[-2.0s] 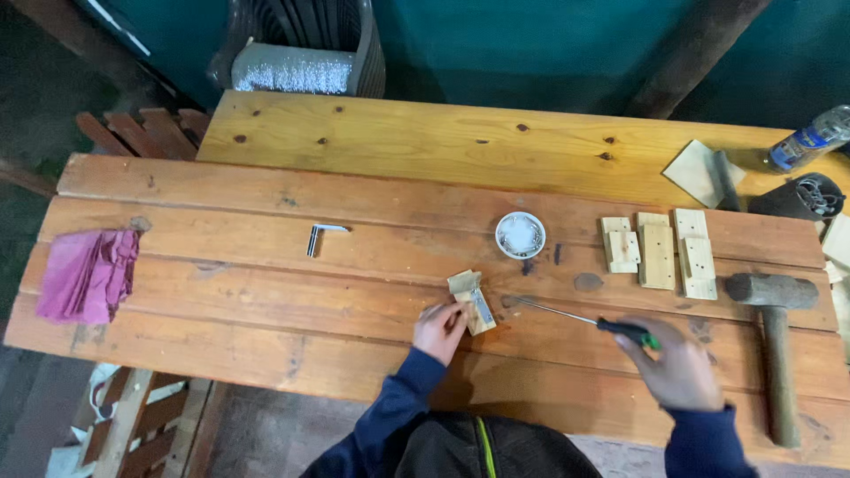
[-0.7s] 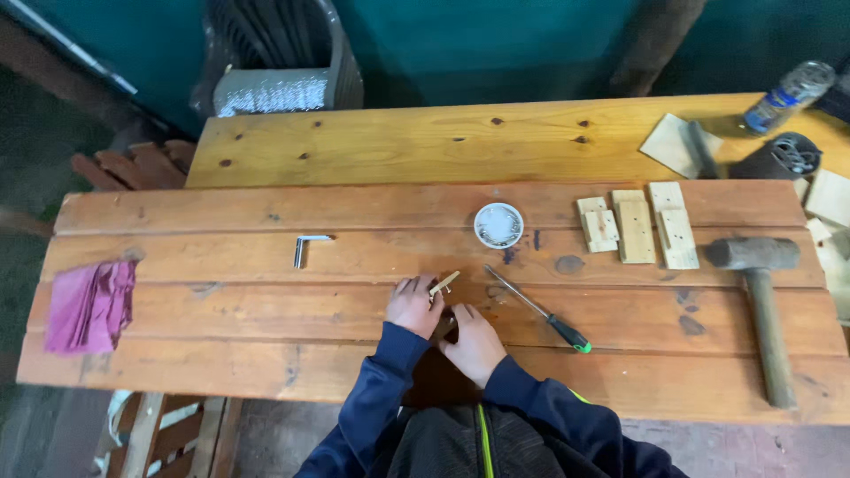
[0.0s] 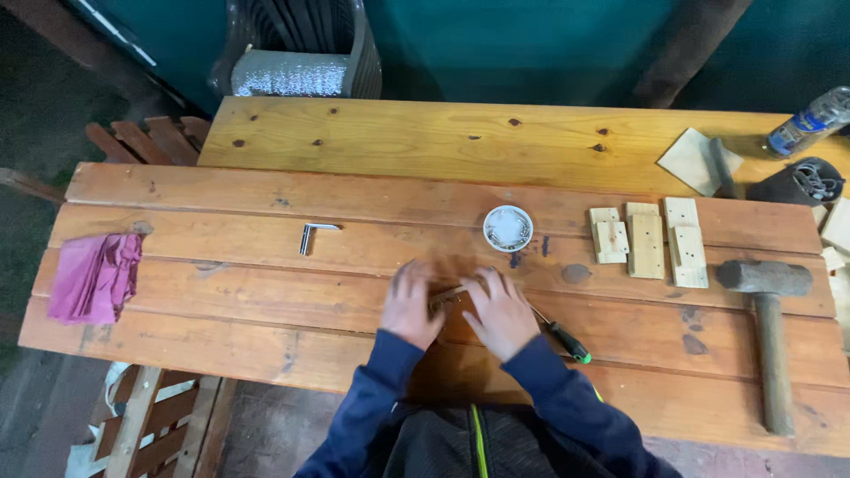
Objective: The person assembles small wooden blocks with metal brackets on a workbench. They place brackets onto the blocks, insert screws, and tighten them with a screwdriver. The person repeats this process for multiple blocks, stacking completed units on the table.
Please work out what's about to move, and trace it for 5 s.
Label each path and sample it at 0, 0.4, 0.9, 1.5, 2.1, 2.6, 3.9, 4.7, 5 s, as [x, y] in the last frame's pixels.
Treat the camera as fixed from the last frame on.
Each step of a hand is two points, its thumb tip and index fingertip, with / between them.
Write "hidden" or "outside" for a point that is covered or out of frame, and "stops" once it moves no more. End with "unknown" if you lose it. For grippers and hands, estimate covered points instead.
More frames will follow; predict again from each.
T-shaped wooden assembly with bracket: [448, 295] [425, 301] [381, 207] [375, 193] stops
small square wooden block: [611, 238] [611, 238] [611, 238] [611, 238] [615, 239] [602, 244] [486, 318] [479, 317] [479, 317]
left hand: [450, 307]/[429, 269] [433, 330]/[415, 297] [384, 236]/[374, 213] [378, 225]/[365, 204] [542, 277]/[552, 257] [557, 282]/[560, 262] [494, 272]/[494, 282] [311, 261]/[289, 254] [317, 260]/[301, 256]
right hand: [466, 314]/[464, 287] [445, 298]/[448, 290] [399, 206]/[400, 201] [391, 196]/[394, 182] [604, 255]/[634, 240] [593, 269]/[622, 248] [487, 336]/[499, 310] [326, 246]/[340, 230] [334, 241]/[342, 240]

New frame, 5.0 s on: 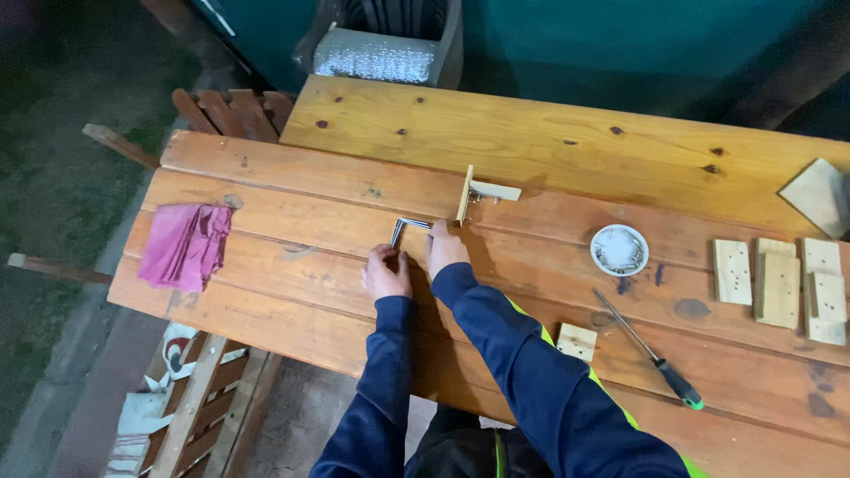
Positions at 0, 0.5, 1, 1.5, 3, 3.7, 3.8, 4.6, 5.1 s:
small square wooden block: [576, 343] [576, 343] [576, 343] [576, 343] [568, 309] stops
metal L-bracket: hidden [403, 240] [553, 366] [574, 347] [555, 316] stops
left hand: [404, 253]/[389, 247] [403, 258]/[390, 256] [534, 372]/[540, 357] [558, 347]/[563, 335] [563, 350]/[561, 320] stops
right hand: [427, 237]/[434, 236] [425, 240]/[432, 241] [571, 372]/[572, 362] [581, 355]/[588, 347] [571, 330]/[577, 323] stops

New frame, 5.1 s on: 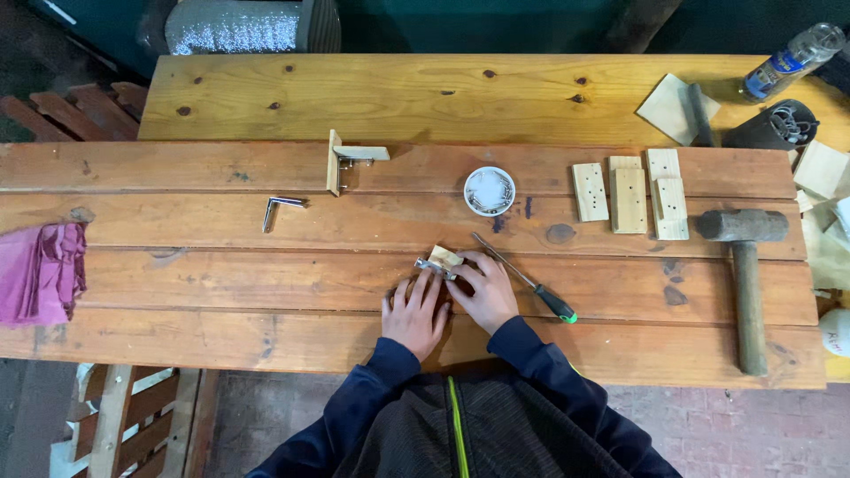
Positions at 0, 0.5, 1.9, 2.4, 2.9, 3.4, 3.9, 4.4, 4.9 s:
small metal screw: hidden hidden hidden hidden [465, 247] [448, 273] stops
left hand: [446, 302]/[441, 272] [449, 305]/[441, 275] [449, 301]/[444, 276] [448, 301]/[443, 274] [446, 300]/[442, 278] [446, 298]/[441, 274] [446, 299]/[441, 273] [440, 285]/[443, 276] [447, 277]/[447, 272]
right hand: [448, 280]/[453, 272] [448, 281]/[453, 272] [485, 197]/[482, 197] [482, 204]/[481, 206] [467, 245]/[464, 234] [454, 276]/[453, 272] stops

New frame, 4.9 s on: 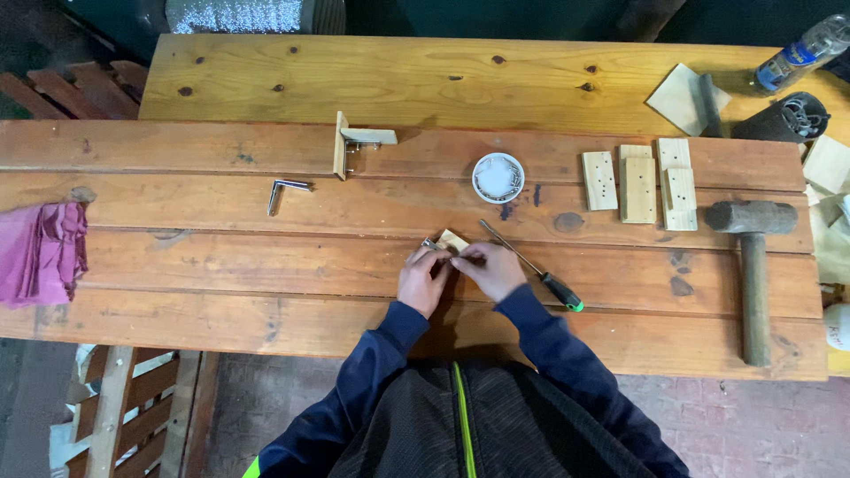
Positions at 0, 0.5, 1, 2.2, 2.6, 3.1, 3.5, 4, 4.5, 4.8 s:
screwdriver with black and green handle: [534, 267] [537, 261] [480, 251] [480, 254] [476, 257] [479, 259] [468, 255] [457, 246] [454, 249] [464, 252]
right hand: [454, 261]/[459, 257] [549, 281]/[564, 268] [484, 255]/[503, 236] [483, 260]/[503, 239] [477, 264]/[497, 246] [477, 264]/[497, 246] [476, 256]/[467, 242] [462, 263]/[448, 252] [455, 271]/[455, 262] [457, 254]/[478, 229]

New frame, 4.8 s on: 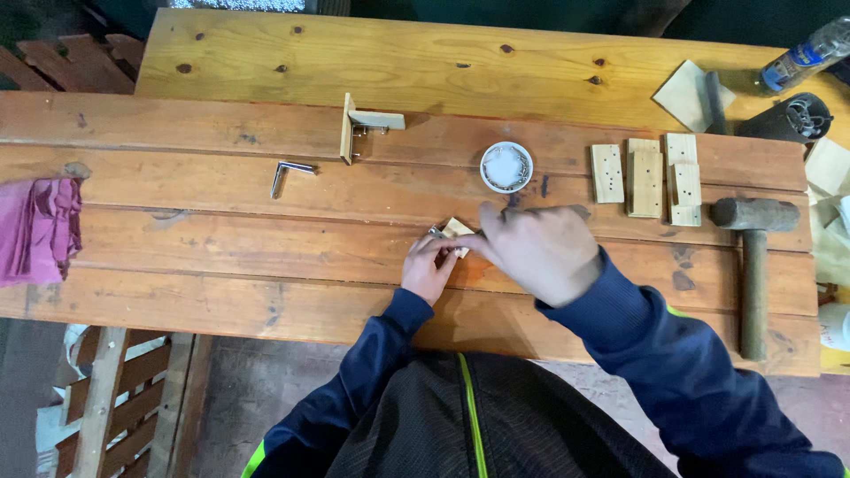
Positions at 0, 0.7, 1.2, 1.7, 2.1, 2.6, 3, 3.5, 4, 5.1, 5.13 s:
screwdriver with black and green handle: [481, 239] [476, 240] [482, 234] [526, 231] [568, 253] [582, 257] [510, 299] stops
small square wooden block: [457, 234] [459, 235] [461, 235] [462, 235] [463, 238] [470, 245] stops
metal L-bracket: [437, 234] [439, 234] [441, 233] [443, 231] [444, 233] [453, 237] [455, 240] stops
left hand: [457, 252]/[457, 246] [455, 253]/[457, 247] [456, 253]/[458, 247] [455, 252]/[458, 247] [459, 252]/[460, 245] [457, 268]/[462, 247] [463, 276]/[459, 246] [460, 277]/[462, 249] [468, 275]/[433, 213] [465, 273]/[453, 210] [466, 275]/[451, 210]
right hand: [473, 241]/[495, 217] [482, 258]/[484, 245] [486, 246]/[497, 233] [488, 233]/[511, 203] [557, 260]/[564, 244] [554, 272]/[575, 262] [523, 171]/[522, 178] [526, 176]/[517, 170] [525, 172]/[521, 176] [473, 235]/[472, 229] [473, 235]/[473, 226]

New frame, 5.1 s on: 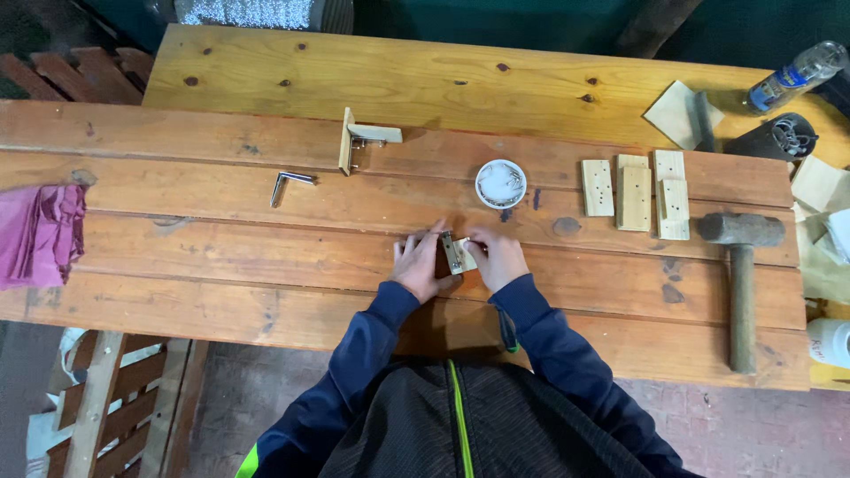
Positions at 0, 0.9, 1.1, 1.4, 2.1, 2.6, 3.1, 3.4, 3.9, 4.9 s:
screwdriver with black and green handle: [505, 321] [505, 321] [505, 321] [505, 321] [505, 321] [505, 321] [501, 290] [530, 242] [383, 217] [389, 193]
small metal screw: [464, 240] [451, 247] stops
left hand: [459, 283]/[444, 219] [450, 259]/[443, 227] [453, 254]/[442, 245] [453, 256]/[442, 235] [446, 256]/[432, 246] [446, 251]/[447, 246] stops
right hand: [466, 244]/[466, 236] [453, 250]/[451, 241] [452, 250]/[451, 240] [448, 250]/[449, 241] [450, 251]/[452, 244] [448, 251]/[452, 248] [500, 324]/[518, 319] [545, 281]/[565, 267] [480, 229]/[497, 211] [464, 236]/[485, 222]

